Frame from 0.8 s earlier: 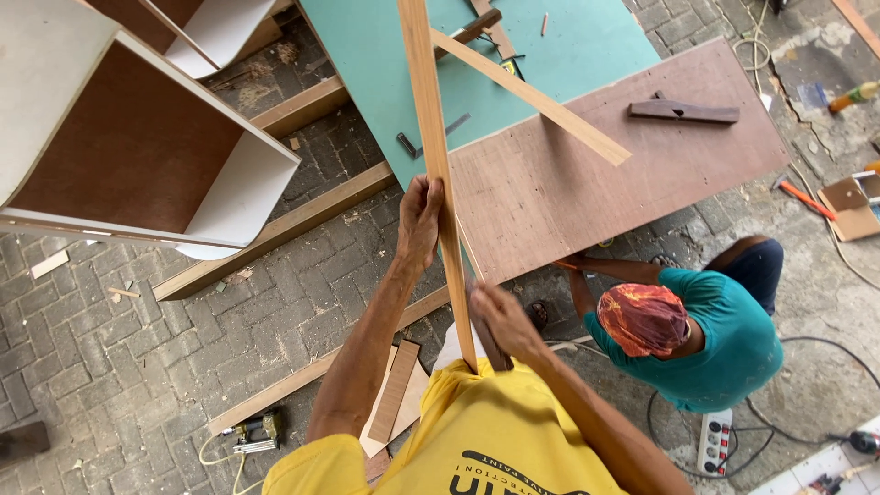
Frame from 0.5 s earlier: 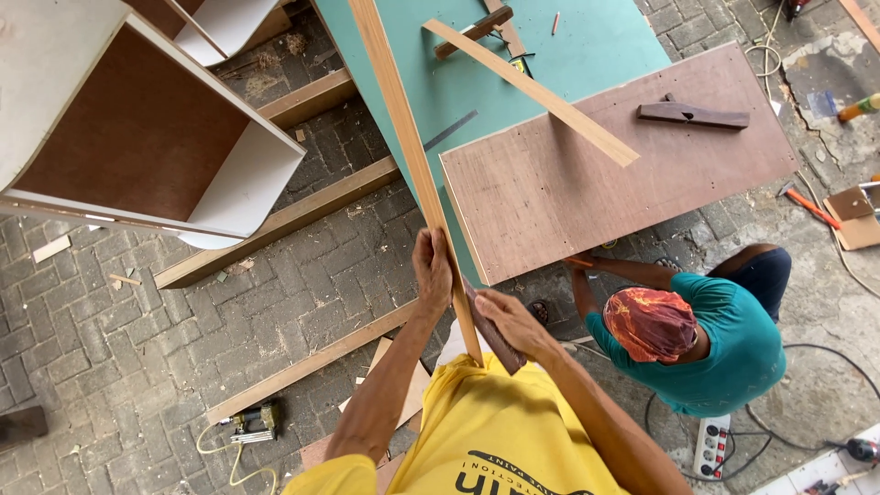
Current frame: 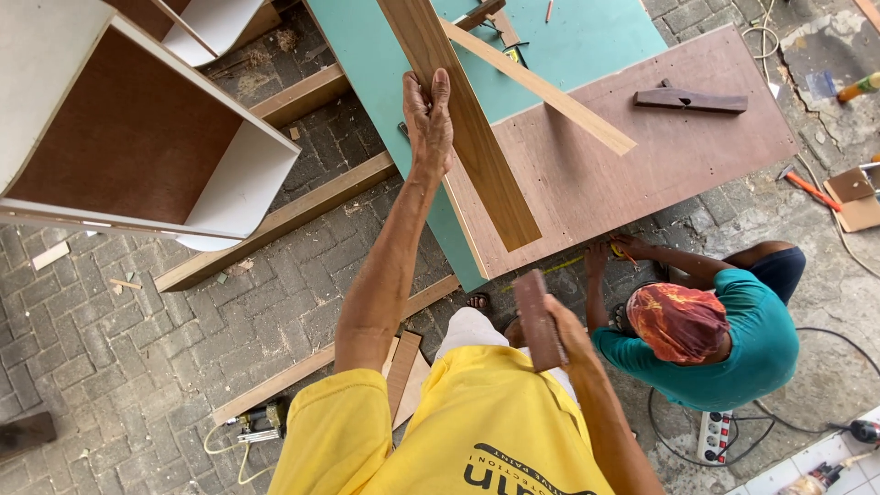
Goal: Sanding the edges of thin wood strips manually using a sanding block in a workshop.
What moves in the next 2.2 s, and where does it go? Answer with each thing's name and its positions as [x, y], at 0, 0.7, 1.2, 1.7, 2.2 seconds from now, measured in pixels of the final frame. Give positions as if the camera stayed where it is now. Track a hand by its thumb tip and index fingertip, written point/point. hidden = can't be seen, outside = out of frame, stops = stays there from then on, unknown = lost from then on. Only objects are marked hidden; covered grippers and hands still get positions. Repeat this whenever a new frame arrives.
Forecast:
long thin wood strip: [462, 121] [480, 152] [501, 153] [525, 148] [501, 140]
sanding block: [538, 320] [564, 346] [529, 337] [515, 336] [521, 331]
left hand: [440, 72]/[433, 90] [481, 144]/[477, 130] [506, 183]/[500, 163] [518, 226]/[518, 207] [487, 248]/[487, 232]
right hand: [547, 298]/[530, 301] [556, 306]/[545, 294] [508, 301]/[502, 309] [515, 305]/[514, 315] [522, 301]/[526, 320]

